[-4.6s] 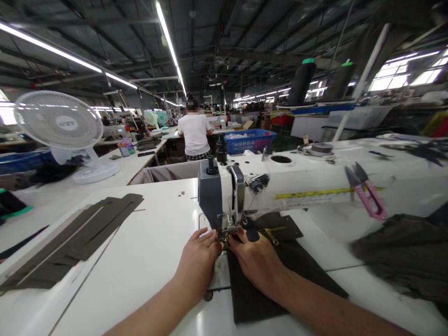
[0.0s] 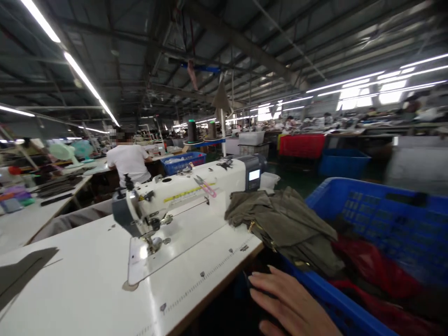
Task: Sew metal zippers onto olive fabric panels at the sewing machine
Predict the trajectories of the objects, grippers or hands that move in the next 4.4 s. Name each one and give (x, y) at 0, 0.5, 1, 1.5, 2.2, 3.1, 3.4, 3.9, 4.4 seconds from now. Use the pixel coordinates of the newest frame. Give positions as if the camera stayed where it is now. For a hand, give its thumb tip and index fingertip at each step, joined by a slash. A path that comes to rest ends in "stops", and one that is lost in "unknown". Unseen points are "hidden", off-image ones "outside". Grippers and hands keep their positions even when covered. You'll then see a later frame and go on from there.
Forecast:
olive fabric panel with gold zipper: hidden (286, 215) (212, 277) (200, 302) (200, 264) (204, 263) stops

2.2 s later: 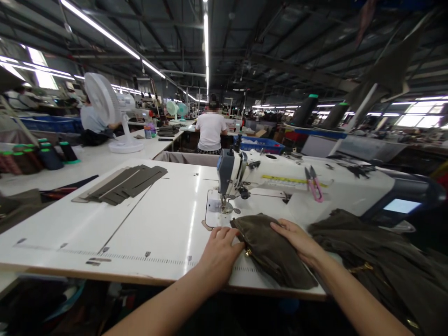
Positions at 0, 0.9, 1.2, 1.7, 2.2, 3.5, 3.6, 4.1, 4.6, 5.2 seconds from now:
olive fabric panel with gold zipper: (272, 248) (277, 251) (276, 251) (272, 253) (274, 253) (260, 252) (258, 252) (257, 248) (254, 244) (255, 243)
olive slotted fabric strip: hidden hidden hidden hidden hidden hidden hidden hidden (142, 180) (189, 227)
left hand: (240, 251)/(248, 245) (255, 283)/(249, 233) (251, 255)/(248, 244) (248, 266)/(252, 242) (254, 270)/(250, 247) (234, 271)/(238, 251) (229, 273)/(240, 275) (202, 218)/(198, 197) (161, 197)/(159, 191) (195, 264)/(196, 231)
right hand: (271, 223)/(276, 229) (286, 229)/(285, 231) (287, 231)/(285, 232) (285, 233)/(283, 231) (287, 233)/(287, 233) (239, 237)/(233, 221) (238, 239)/(233, 222) (233, 235)/(230, 219) (232, 237)/(229, 220) (239, 238)/(227, 248)

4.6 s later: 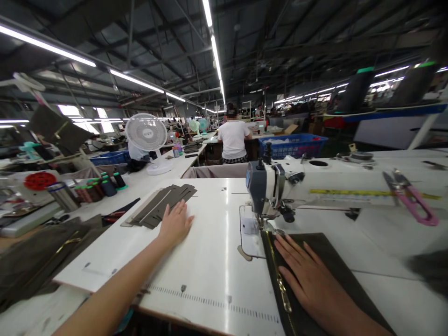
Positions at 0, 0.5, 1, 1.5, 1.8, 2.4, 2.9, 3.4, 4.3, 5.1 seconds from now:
olive fabric panel with gold zipper: (315, 283) (320, 289) (312, 287) (306, 280) (319, 304) (325, 288) (320, 279) (324, 288) (311, 259) (305, 248)
olive slotted fabric strip: (174, 202) (225, 256) (227, 306) (236, 278) (264, 295) (276, 283) (272, 267) (278, 277) (273, 257) (267, 240)
left hand: (193, 218)/(190, 210) (238, 309)/(233, 261) outside/(229, 293) (226, 261)/(234, 255) (249, 273)/(262, 254) (264, 264)/(270, 265) (255, 264)/(265, 253) (264, 261)/(276, 256) (266, 242)/(272, 238) (262, 242)/(272, 238)
right hand: (281, 269)/(273, 244) (292, 277)/(277, 290) (289, 273)/(277, 255) (284, 280)/(274, 258) (285, 282)/(271, 255) (284, 266)/(271, 242) (278, 273)/(270, 239) (285, 273)/(271, 247) (282, 252)/(267, 232) (275, 248)/(264, 229)

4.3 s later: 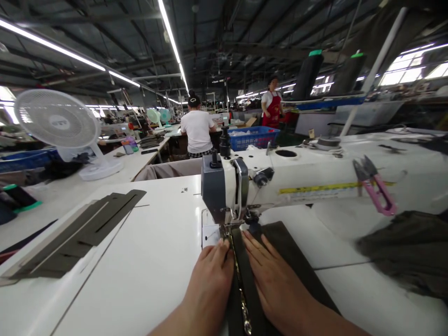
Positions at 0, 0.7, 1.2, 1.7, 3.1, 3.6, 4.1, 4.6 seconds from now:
olive fabric panel with gold zipper: (281, 273) (274, 257) (266, 241) (277, 260) (277, 266) (284, 278) (283, 282) (283, 282)
olive slotted fabric strip: (240, 280) (233, 256) (228, 234) (237, 260) (236, 275) (241, 286) stops
right hand: (250, 270)/(232, 245) (242, 263)/(229, 240) (233, 242)/(226, 229) (242, 264)/(231, 239) (238, 271)/(231, 233) (245, 271)/(236, 240) (250, 268)/(235, 245) (248, 268)/(233, 242)

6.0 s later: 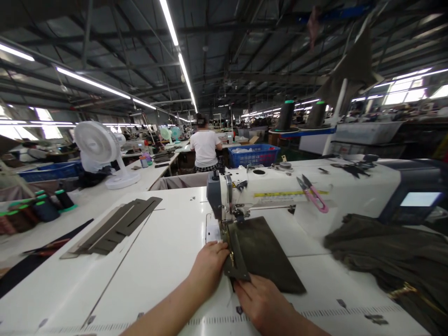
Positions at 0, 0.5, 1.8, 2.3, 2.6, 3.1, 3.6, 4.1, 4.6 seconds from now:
olive fabric panel with gold zipper: (262, 255) (260, 244) (255, 236) (255, 236) (256, 234) (258, 235) (256, 235) (254, 235) (254, 232)
olive slotted fabric strip: (234, 252) (234, 244) (228, 234) (230, 239) stops
left hand: (222, 259)/(232, 254) (222, 248)/(230, 246) (231, 264)/(236, 255) (227, 258)/(231, 264) (227, 256)/(232, 260) (226, 259)/(232, 259) (231, 262)/(232, 263) (221, 258)/(230, 250) (224, 250)/(231, 249)
right hand: (243, 292)/(232, 289) (238, 275)/(231, 278) (233, 230)/(234, 238) (236, 232)/(234, 238) (238, 226)/(236, 231) (237, 226)/(235, 230) (240, 224)/(239, 226) (238, 263)/(227, 253) (241, 251)/(226, 244)

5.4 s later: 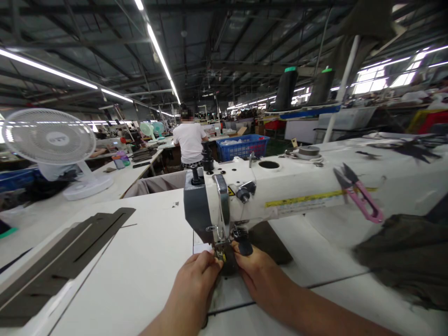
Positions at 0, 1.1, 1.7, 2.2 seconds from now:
right hand: (239, 266)/(218, 261) (236, 257)/(219, 261) (232, 263)/(224, 260) (232, 260)/(225, 260)

